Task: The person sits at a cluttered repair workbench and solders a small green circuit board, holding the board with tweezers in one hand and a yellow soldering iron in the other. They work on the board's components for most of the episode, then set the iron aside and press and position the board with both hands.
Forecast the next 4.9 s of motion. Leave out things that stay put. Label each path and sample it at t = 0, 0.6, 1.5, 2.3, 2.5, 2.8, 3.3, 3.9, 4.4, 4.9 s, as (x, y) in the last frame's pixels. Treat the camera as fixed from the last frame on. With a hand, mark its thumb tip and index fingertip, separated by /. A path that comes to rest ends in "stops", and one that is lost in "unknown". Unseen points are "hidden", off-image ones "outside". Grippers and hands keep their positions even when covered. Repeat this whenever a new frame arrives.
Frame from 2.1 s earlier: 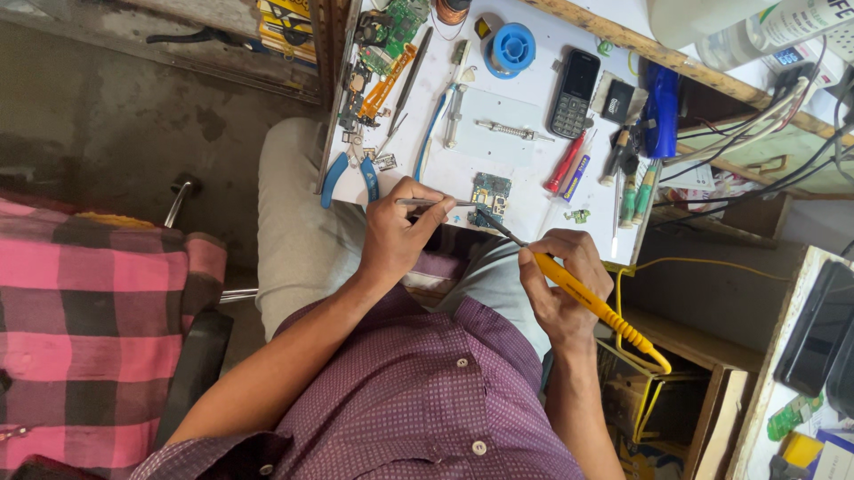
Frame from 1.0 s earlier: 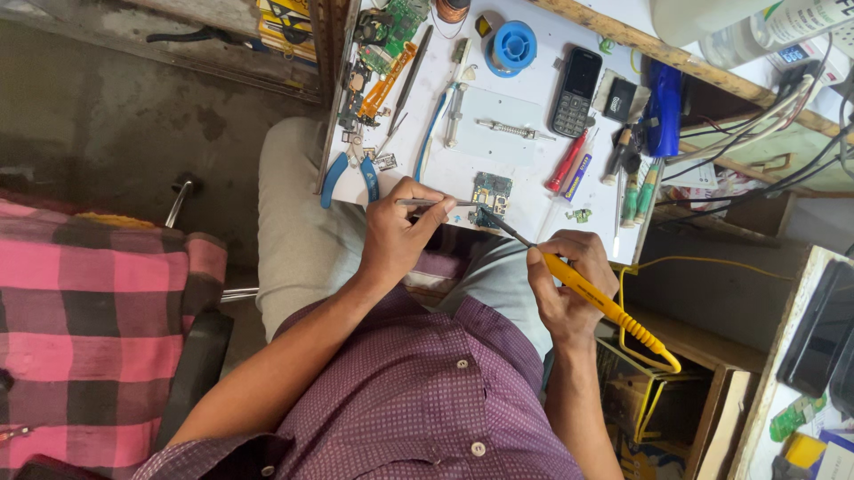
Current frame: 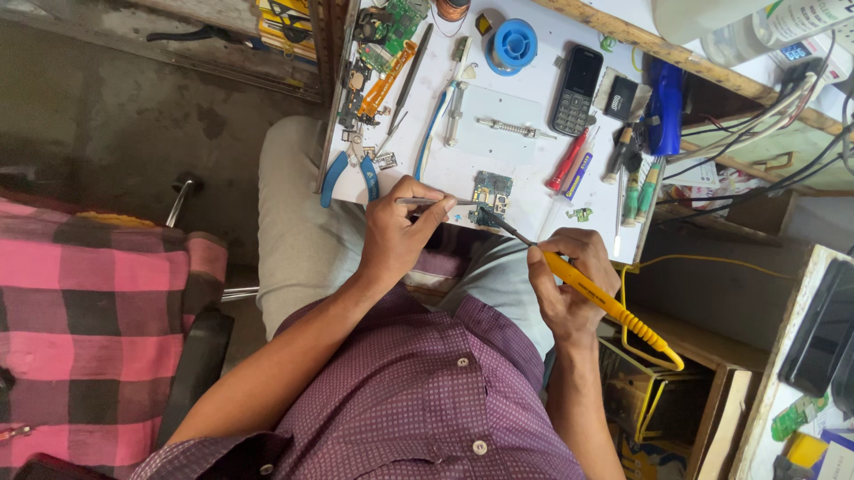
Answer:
yellow soldering iron: (576, 280) (582, 230) (594, 257) (636, 248) (644, 199) (631, 155) (619, 149) stops
right hand: (531, 248)/(547, 245) (527, 217)/(540, 214) (543, 233)/(552, 230) (590, 216)/(611, 216) (628, 179)/(646, 172) (625, 135)/(636, 126) (612, 123)/(620, 119) stops

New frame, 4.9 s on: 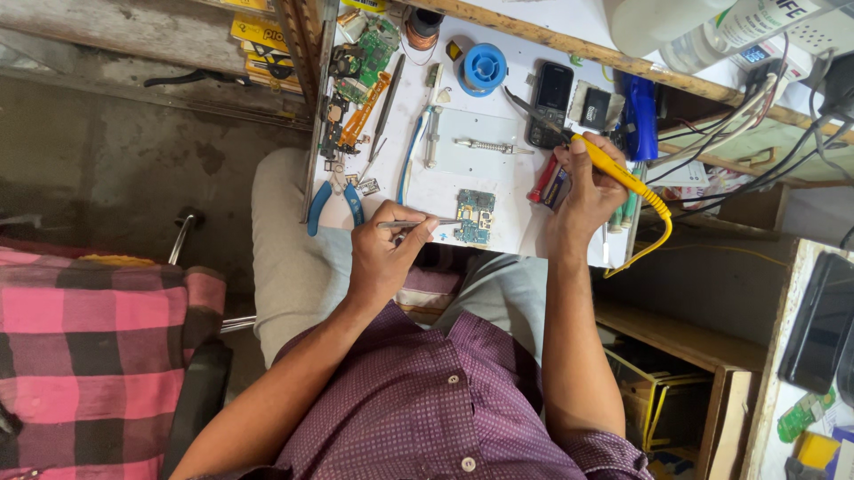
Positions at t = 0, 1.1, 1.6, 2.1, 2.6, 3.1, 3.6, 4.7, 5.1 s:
yellow soldering iron: (595, 155) (599, 158) (624, 241) (590, 271) stops
right hand: (583, 131)/(592, 125) (589, 136)/(597, 128) (608, 230)/(615, 226) (549, 255)/(562, 250) stops

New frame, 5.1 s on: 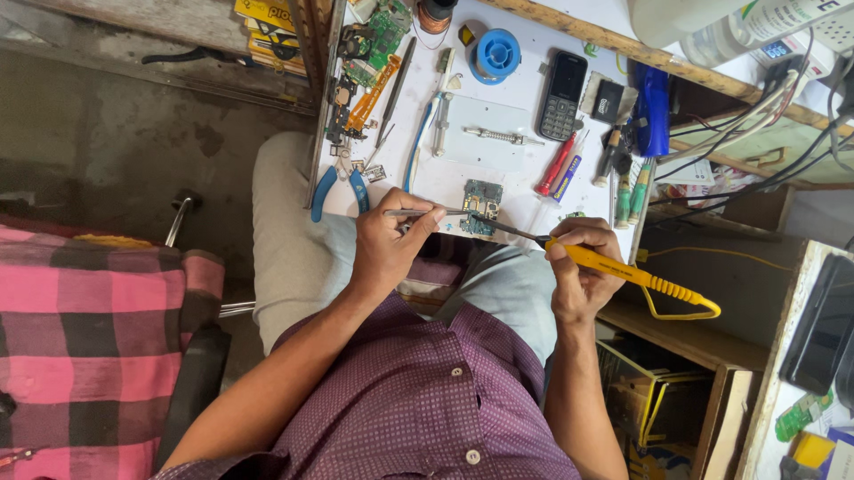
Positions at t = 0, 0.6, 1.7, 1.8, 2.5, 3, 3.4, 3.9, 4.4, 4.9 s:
yellow soldering iron: (594, 260) (594, 259) (612, 269) (606, 270) stops
right hand: (554, 243)/(565, 239) (553, 242)/(566, 238) (579, 251)/(592, 246) (571, 252)/(583, 248) (559, 247)/(572, 243) (558, 247)/(569, 242) (566, 250)/(578, 247) (559, 248)/(571, 244) stops

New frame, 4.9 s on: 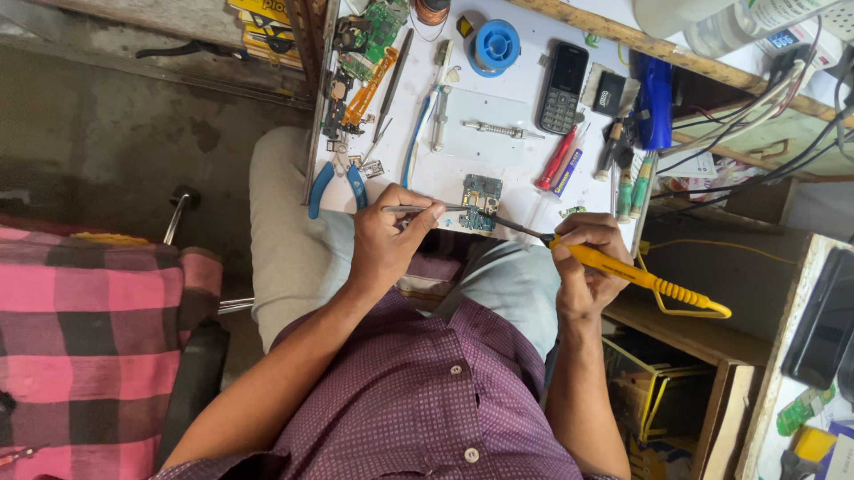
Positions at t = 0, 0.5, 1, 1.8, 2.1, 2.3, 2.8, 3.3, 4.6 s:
yellow soldering iron: (602, 261) (602, 262) (601, 260) (579, 306) (569, 299) (567, 299) (561, 298) stops
metal tweezers: (423, 208) (422, 208) (422, 208) (401, 209) stops
left hand: (438, 209)/(428, 207) (437, 209)/(427, 206) (437, 209)/(427, 206) (413, 210)/(402, 205) stops
right hand: (558, 244)/(567, 239) (557, 243)/(566, 238) (557, 242)/(566, 237) (537, 266)/(547, 264) (527, 260)/(538, 259) (525, 260)/(535, 259) (519, 258)/(530, 256) stops

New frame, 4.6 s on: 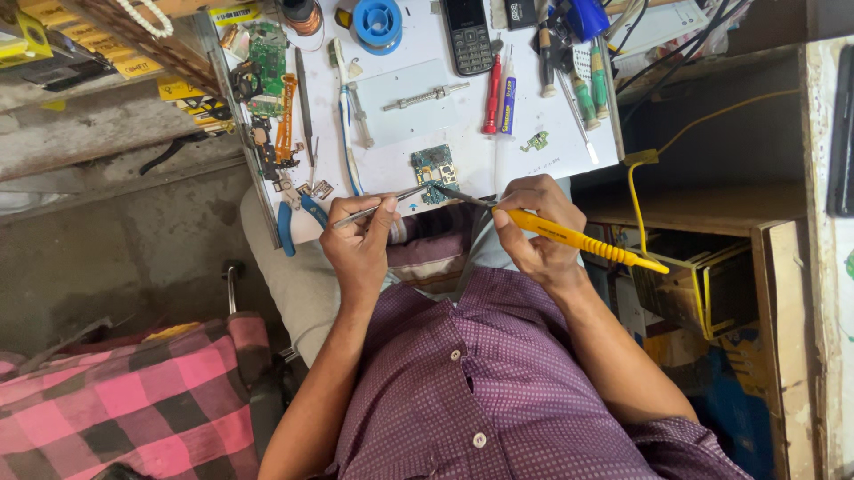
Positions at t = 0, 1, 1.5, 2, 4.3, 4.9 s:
yellow soldering iron: (552, 231) (559, 227) (608, 200) (622, 196) hidden hidden
metal tweezers: (379, 207) (379, 206) (372, 208) (316, 145) (327, 114) (327, 114)
left hand: (390, 204)/(379, 203) (389, 204)/(378, 202) (384, 206)/(372, 202) (324, 143)/(311, 139) unknown
right hand: (497, 209)/(506, 203) (499, 206)/(510, 199) (571, 184)/(587, 175) (594, 187)/(619, 176) unknown

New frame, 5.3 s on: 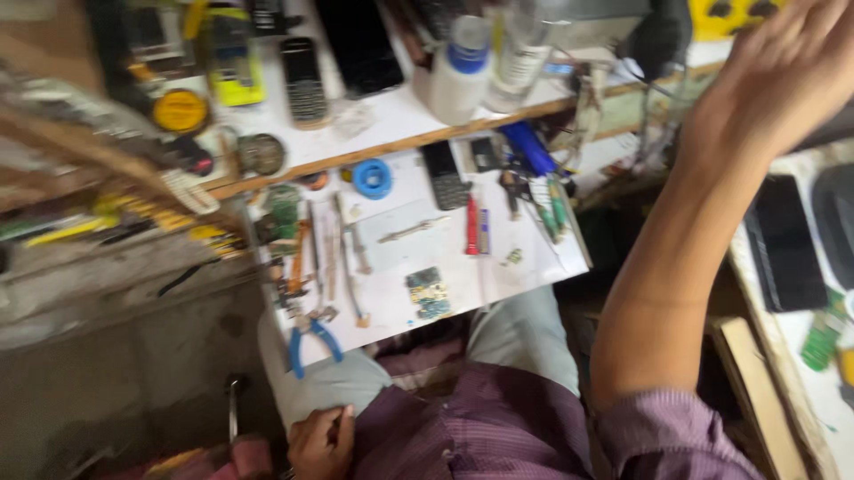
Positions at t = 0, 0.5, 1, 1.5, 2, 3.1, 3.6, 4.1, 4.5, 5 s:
small whitish cloth: (467, 156) (467, 156) (467, 156) (467, 156) (467, 156) (470, 150) (475, 151) (466, 255) (457, 293) (462, 289)
left hand: (351, 406)/(343, 408) (337, 341)/(326, 344) (288, 187)/(242, 156) (319, 231)/(310, 225) (360, 264)/(344, 269) (347, 291)/(333, 300) (356, 314)/(347, 317) (443, 285)/(410, 233) (435, 280)/(426, 263) (438, 284)/(436, 279)
right hand: outside (473, 269)/(468, 269) (513, 280)/(513, 279) (485, 286)/(488, 278) (478, 282)/(481, 273) (468, 149)/(463, 133) (486, 121)/(488, 121) (471, 245)/(477, 236) (476, 281)/(460, 268) (490, 288)/(495, 291)

